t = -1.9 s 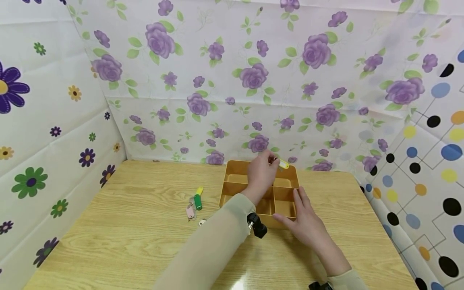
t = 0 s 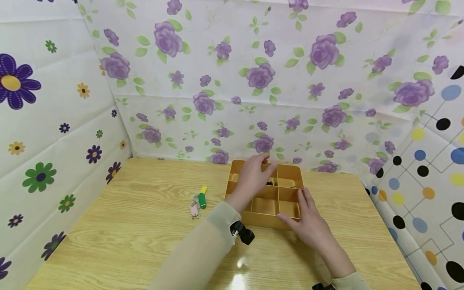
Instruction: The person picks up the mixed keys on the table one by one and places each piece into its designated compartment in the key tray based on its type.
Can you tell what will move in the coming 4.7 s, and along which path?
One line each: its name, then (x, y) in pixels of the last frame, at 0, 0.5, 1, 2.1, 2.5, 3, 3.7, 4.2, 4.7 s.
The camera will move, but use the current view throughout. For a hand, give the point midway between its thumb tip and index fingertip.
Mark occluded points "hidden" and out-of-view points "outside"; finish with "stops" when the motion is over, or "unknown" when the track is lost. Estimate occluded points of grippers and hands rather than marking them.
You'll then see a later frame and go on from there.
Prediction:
left hand: (270, 159) (259, 159) (246, 160) (217, 166) (208, 171) (202, 177) (198, 183) (198, 187) (198, 189)

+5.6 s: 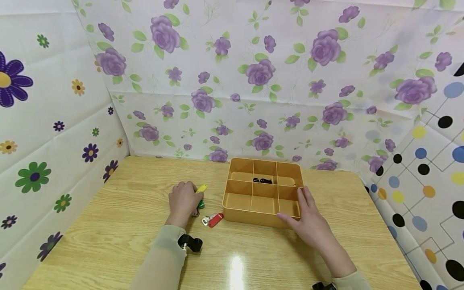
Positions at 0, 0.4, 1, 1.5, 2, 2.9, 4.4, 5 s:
key with yellow tag: (202, 189) (202, 189) (202, 184) (203, 178) (202, 173) (206, 167) (228, 161) (242, 157)
left hand: (198, 191) (199, 193) (200, 188) (200, 181) (200, 177) (204, 171) (224, 166) (238, 163)

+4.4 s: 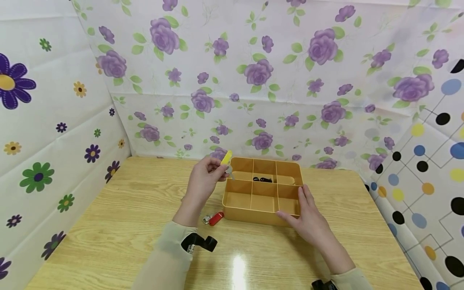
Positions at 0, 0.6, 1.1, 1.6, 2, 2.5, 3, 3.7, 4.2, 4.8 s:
key with yellow tag: (227, 160) (241, 156) (249, 153) (263, 152) (272, 150) (280, 149) (285, 150) (290, 151) hidden hidden
left hand: (224, 166) (237, 162) (245, 159) (258, 158) (268, 156) (275, 155) (279, 155) (284, 155) (281, 157) (274, 157)

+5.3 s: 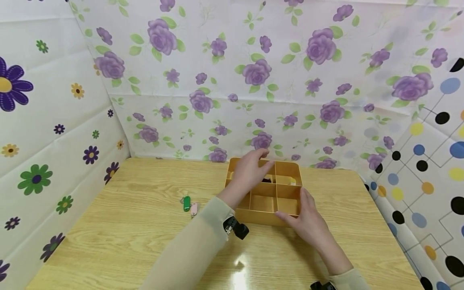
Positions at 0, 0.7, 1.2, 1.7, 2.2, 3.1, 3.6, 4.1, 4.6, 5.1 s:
left hand: (268, 156) (247, 164) (228, 175) (218, 185) (212, 194) (210, 208) (211, 212) (210, 217) stops

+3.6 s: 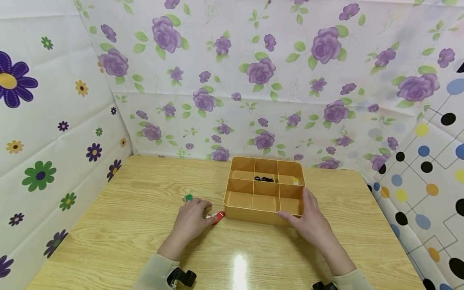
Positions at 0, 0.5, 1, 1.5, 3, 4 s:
key with red tag: (218, 217) (217, 215) (216, 215) (215, 212) (207, 192) (210, 178)
left hand: (213, 211) (212, 216) (211, 216) (209, 215) (203, 193) (205, 181)

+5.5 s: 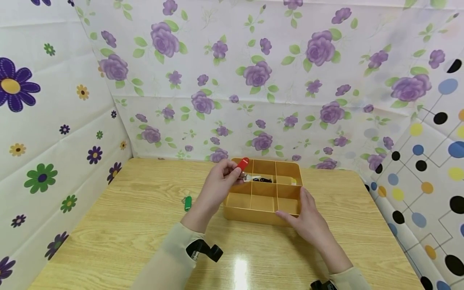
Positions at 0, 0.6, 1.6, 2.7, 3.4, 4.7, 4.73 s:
key with red tag: (244, 167) (261, 167) (278, 173) (290, 210) stops
left hand: (238, 169) (254, 169) (271, 175) (280, 184) (273, 176) (244, 173) (244, 172)

